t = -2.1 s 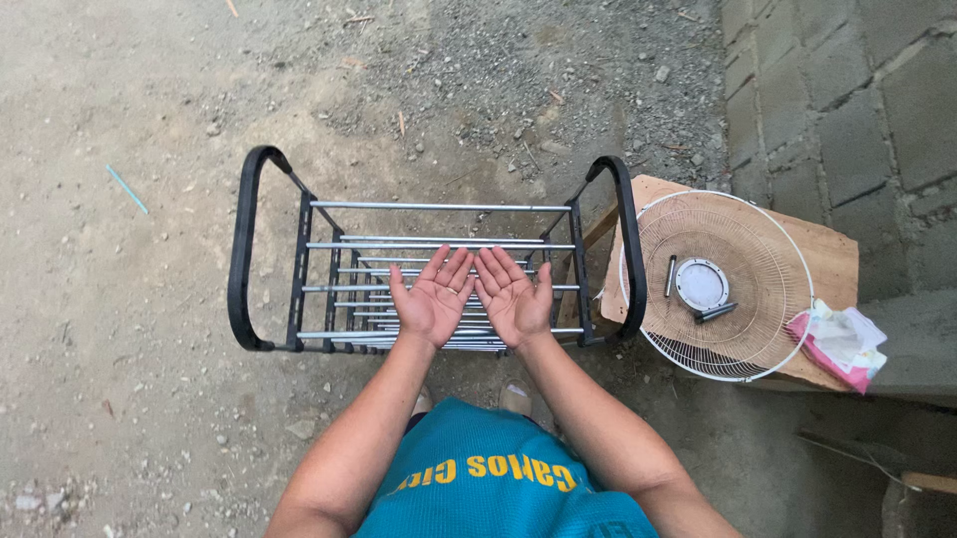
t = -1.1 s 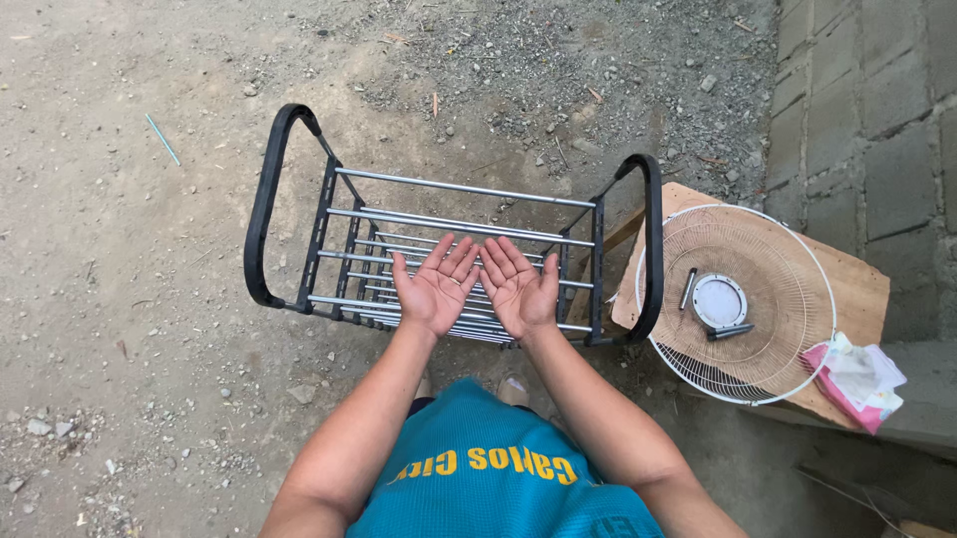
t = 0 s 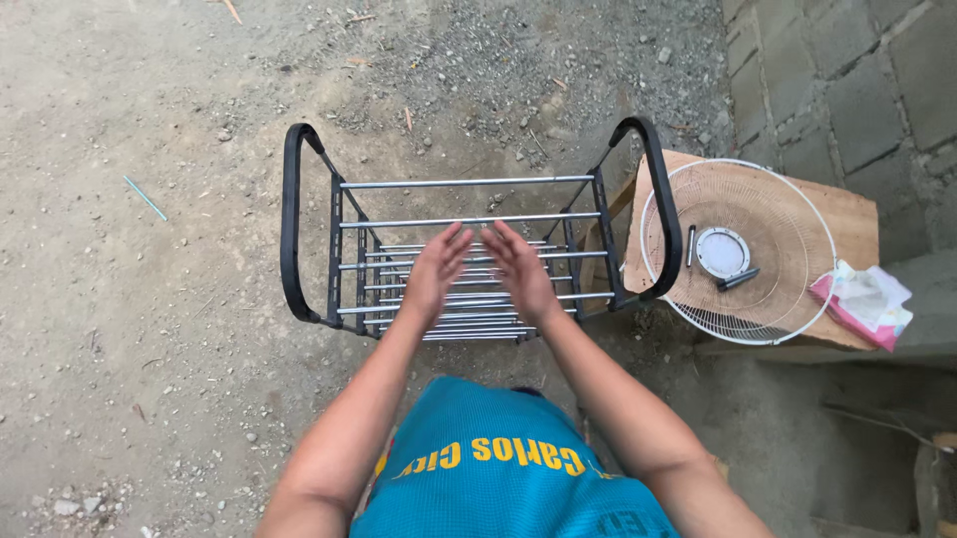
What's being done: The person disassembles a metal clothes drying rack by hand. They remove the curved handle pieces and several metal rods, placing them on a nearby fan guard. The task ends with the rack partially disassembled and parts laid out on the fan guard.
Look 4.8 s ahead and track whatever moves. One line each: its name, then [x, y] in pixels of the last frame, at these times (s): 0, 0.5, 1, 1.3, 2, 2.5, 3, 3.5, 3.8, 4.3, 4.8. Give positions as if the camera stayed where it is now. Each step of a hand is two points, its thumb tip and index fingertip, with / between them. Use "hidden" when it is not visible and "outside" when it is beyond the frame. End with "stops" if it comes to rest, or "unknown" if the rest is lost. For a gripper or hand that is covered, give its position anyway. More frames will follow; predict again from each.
metal rack with black sides: [471, 254] [471, 254] [471, 254] [471, 254] [474, 240] [470, 196] [467, 186] [470, 197] [472, 210] [477, 240] [486, 245]
curved black handle: [665, 202] [665, 202] [665, 202] [665, 202] [654, 165] [652, 92] [641, 61] [643, 63] [646, 95] [664, 172] [676, 181]
curved black handle: [290, 217] [290, 217] [290, 217] [290, 217] [294, 182] [308, 124] [308, 49] [309, 62] [303, 102] [285, 184] [331, 215]
left hand: [436, 236]/[458, 222] [477, 260]/[472, 219] [475, 270]/[461, 232] [372, 296]/[415, 257] [318, 261]/[308, 248] [328, 172]/[318, 157] [326, 150]/[319, 138] [329, 169]/[323, 154] [328, 207]/[321, 190] [314, 280]/[302, 262] [398, 317]/[365, 312]
right hand: [529, 240]/[499, 222] [480, 263]/[479, 215] [479, 272]/[476, 228] [566, 251]/[512, 252] [641, 244]/[643, 233] [640, 148]/[639, 141] [625, 137]/[621, 137] [622, 155]/[615, 152] [625, 186]/[616, 183] [628, 266]/[618, 256] [625, 275]/[613, 264]

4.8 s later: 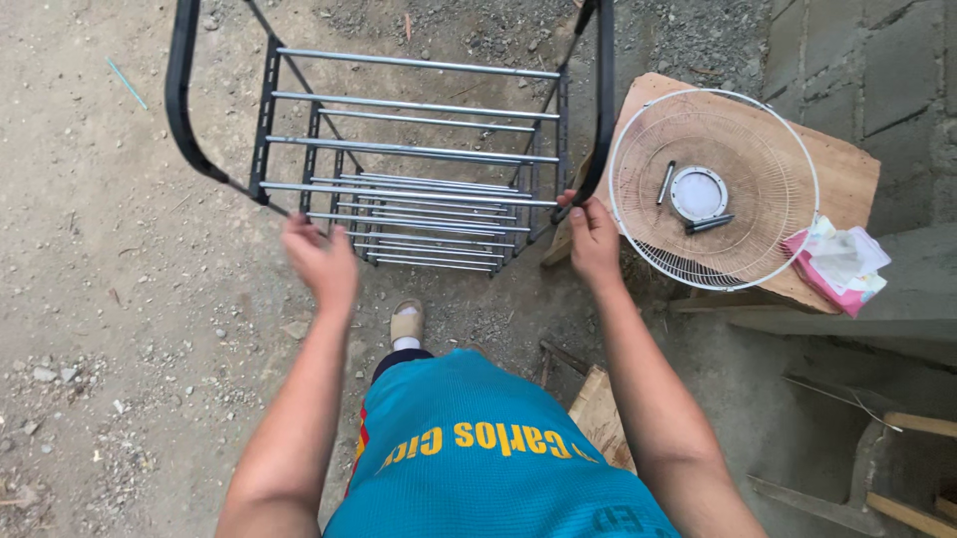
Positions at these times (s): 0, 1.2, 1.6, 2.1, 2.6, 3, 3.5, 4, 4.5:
metal rack with black sides: [419, 154] [408, 117] [459, 121] [435, 107] [430, 112] [442, 118] [428, 127] stops
curved black handle: [606, 82] [585, 46] [583, 19] [590, 25] [582, 35] [582, 55] [573, 65] [495, 70] [429, 144]
curved black handle: [179, 67] outside [264, 8] outside outside outside [244, 18] [212, 30] [212, 30]
short metal rod: hidden hidden hidden hidden hidden hidden hidden [592, 214] [507, 250]
short metal rod: hidden hidden hidden hidden hidden hidden hidden outside [565, 80]
left hand: [337, 228]/[301, 218] [594, 137]/[596, 145] [568, 81]/[577, 104] [594, 93]/[599, 110] [595, 94]/[598, 110] [584, 88]/[577, 89] [611, 52]/[596, 40] [502, 87]/[513, 67] [445, 153]/[442, 135]
right hand: [576, 208]/[568, 196] [559, 209]/[554, 201] [556, 172]/[548, 167] [573, 184]/[563, 183] [580, 172]/[563, 162] [578, 61]/[581, 37] [573, 44]/[573, 40] [610, 22]/[605, 4] [565, 91]/[557, 87]

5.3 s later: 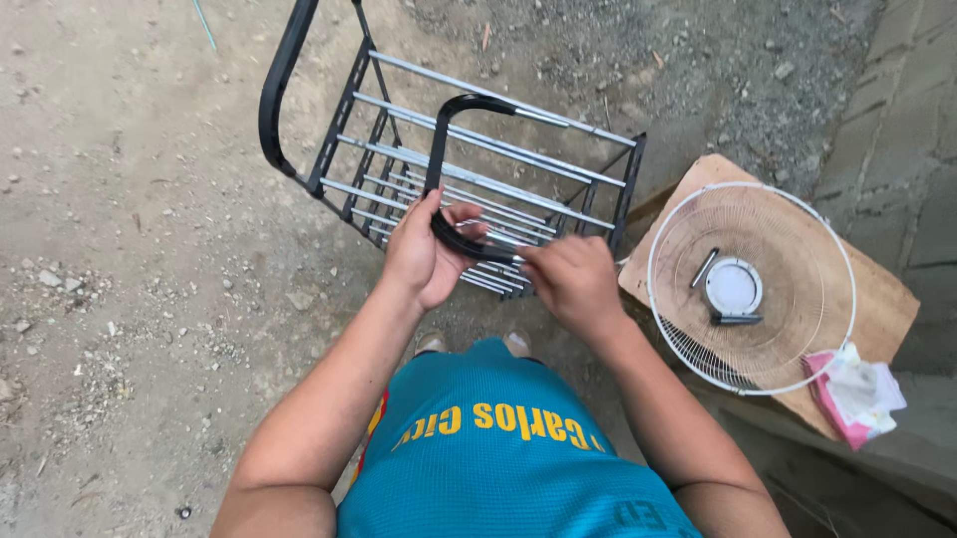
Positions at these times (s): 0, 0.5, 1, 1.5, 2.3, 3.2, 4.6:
curved black handle: [437, 161] [452, 137] [455, 143] [458, 143] [466, 125] [670, 163] [454, 203]
short metal rod: [526, 260] [504, 273] [508, 274] [507, 280] [537, 295] [707, 289] [692, 286]
short metal rod: [544, 117] [593, 83] [590, 90] [596, 101] [619, 106] [826, 170] [592, 166]
left hand: [428, 194]/[448, 197] [418, 194]/[448, 192] [425, 194]/[456, 190] [421, 194]/[452, 189] [425, 162]/[456, 165] [628, 185]/[654, 194] [406, 258]/[438, 255]
right hand: [523, 269]/[523, 254] [494, 281]/[489, 263] [497, 279]/[489, 256] [488, 284]/[488, 268] [539, 278]/[529, 275] [708, 283]/[709, 279] [578, 173]/[581, 149]

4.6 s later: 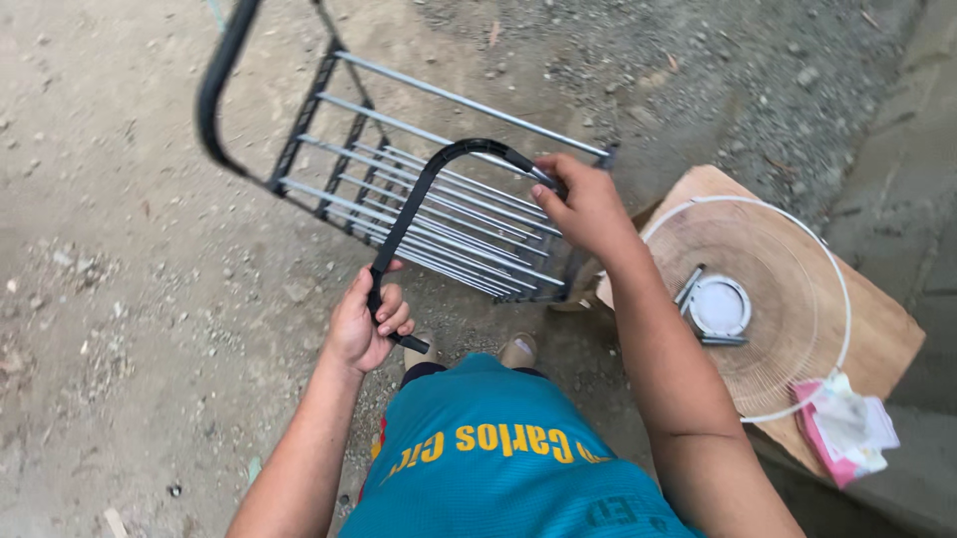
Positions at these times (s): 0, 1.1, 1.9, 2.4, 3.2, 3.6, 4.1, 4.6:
curved black handle: [407, 217] [377, 287] [374, 281] [389, 255] [626, 280] [640, 291] stops
short metal rod: [550, 181] [374, 233] [440, 236] [601, 234] [858, 297] hidden hidden hidden
pair of short metal rods: [722, 341] [722, 341] [722, 341] [722, 341] [722, 341] [722, 341] [722, 341] [697, 344]
left hand: [361, 271]/[395, 268] [460, 196]/[447, 198] [483, 213]/[470, 210] [480, 183]/[470, 184] [737, 214]/[711, 215] [724, 238]/[705, 241] stops
right hand: [535, 188]/[539, 162] [469, 210]/[479, 204] [495, 230]/[508, 231] [564, 238]/[544, 232] [709, 302]/[709, 294] [658, 302]/[659, 300] [661, 312]/[671, 308] [687, 327]/[697, 326]

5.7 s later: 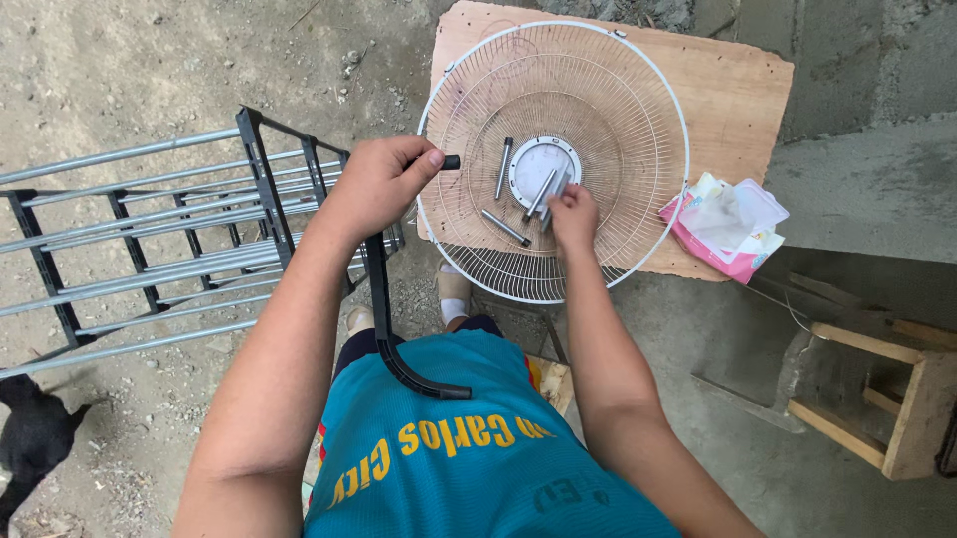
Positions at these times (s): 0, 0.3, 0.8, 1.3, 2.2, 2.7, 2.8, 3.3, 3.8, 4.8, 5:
curved black handle: [377, 269] [385, 268] [385, 263] [390, 261] [389, 260] [389, 289] [387, 308] [473, 167] [464, 138] [468, 137] [455, 130]
short metal rod: [505, 227] [505, 227] [505, 227] [505, 227] [505, 169] stops
pair of short metal rods: [556, 199] [525, 191] [591, 187] [586, 180] stops
left hand: [441, 158]/[436, 163] [449, 158]/[446, 163] [455, 161]/[449, 166] [458, 158]/[453, 163] [456, 154]/[450, 160] [499, 166]/[498, 135] [515, 171]/[518, 141] [462, 169]/[450, 147] [468, 182]/[440, 157] [479, 172]/[454, 141] [455, 164]/[435, 127]
right hand: [551, 197]/[560, 188] [520, 188]/[524, 177] [588, 193]/[598, 187] [559, 201]/[570, 188] [505, 187]/[515, 179] [525, 189]/[522, 163] [520, 196]/[518, 178] [585, 114]/[578, 104] [540, 83]/[542, 76] [530, 97]/[537, 82] [497, 107]/[503, 85]

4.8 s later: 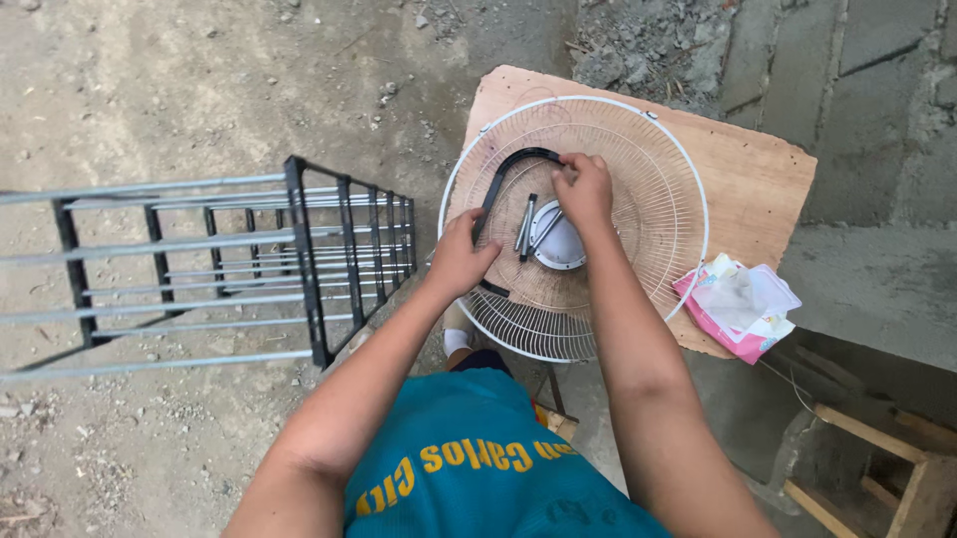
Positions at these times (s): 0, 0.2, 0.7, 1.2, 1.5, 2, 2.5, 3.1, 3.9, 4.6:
metal rack with black sides: [194, 266] [194, 266] [194, 266] [194, 266] [194, 266] [210, 297] [173, 312] [71, 352] [39, 367] [2, 390]
curved black handle: [490, 199] [480, 197] [436, 242] stops
left hand: [498, 243]/[479, 208] [479, 242]/[465, 203] [141, 287]/[125, 253] outside outside outside outside [24, 443]/[11, 445] [28, 406]/[7, 397] outside
right hand: [555, 173]/[563, 161] [524, 185]/[532, 165] [262, 248]/[249, 217] [4, 284]/outside [6, 249]/outside [13, 251]/outside outside outside outside outside

